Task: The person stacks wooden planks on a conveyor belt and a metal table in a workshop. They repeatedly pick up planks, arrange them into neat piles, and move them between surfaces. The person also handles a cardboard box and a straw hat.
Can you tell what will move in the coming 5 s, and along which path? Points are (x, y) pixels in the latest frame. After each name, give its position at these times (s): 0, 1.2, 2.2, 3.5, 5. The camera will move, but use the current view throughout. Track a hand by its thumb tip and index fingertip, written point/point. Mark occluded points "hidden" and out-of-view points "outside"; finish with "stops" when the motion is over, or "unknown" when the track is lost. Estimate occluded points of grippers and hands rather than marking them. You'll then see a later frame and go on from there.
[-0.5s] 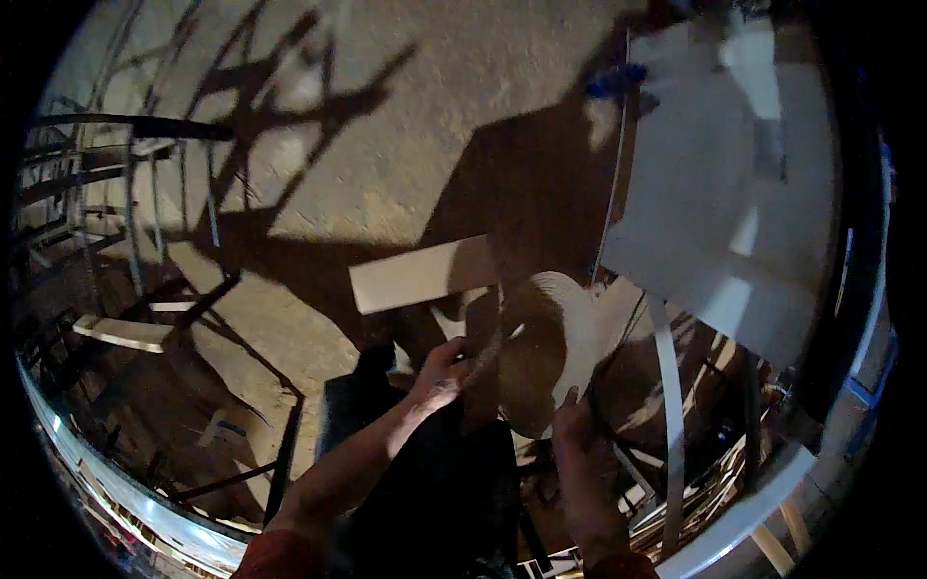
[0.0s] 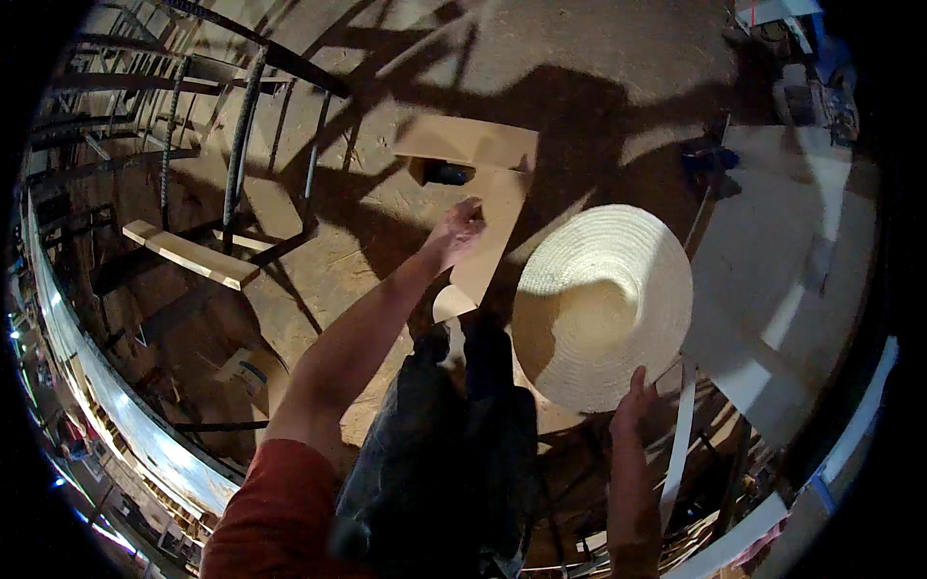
brown cardboard box: (475, 195) (462, 148) (503, 149) (596, 34) (696, 480)
woven straw hat: (601, 307) (599, 348) (563, 190) outside outside
left hand: (480, 210)/(485, 214) (433, 119)/(406, 119) (481, 132)/(474, 127) unknown
right hand: (642, 368)/(646, 362) (620, 392)/(638, 393) (545, 206)/(546, 219) unknown

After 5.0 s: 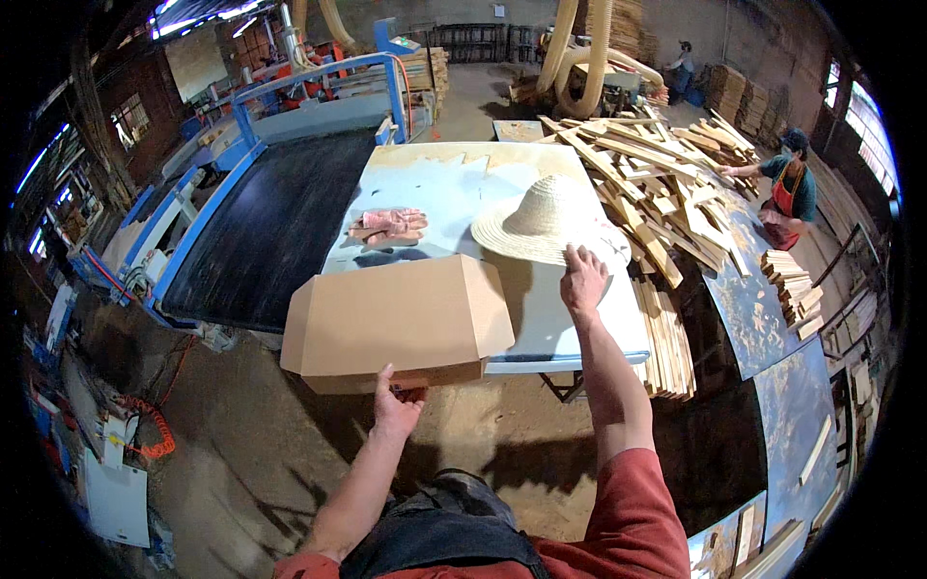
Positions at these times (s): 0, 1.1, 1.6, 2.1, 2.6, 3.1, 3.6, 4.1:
brown cardboard box: (394, 321) (387, 266) (389, 275) stops
woven straw hat: (550, 224) (559, 248) stops
left hand: (384, 365)/(403, 370) (359, 154)/(357, 151) (265, 276)/(277, 264) (80, 253)/(73, 213) (305, 426)/(312, 417) (355, 482)/(364, 472) (370, 486)/(370, 471) (386, 486)/(387, 478)
right hand: (573, 267)/(570, 249) (477, 415)/(491, 401) (364, 395)/(381, 376) (291, 385)/(271, 349) (387, 461)/(392, 458) (382, 484)/(384, 470) (398, 494)/(395, 475) (408, 488)/(397, 477)

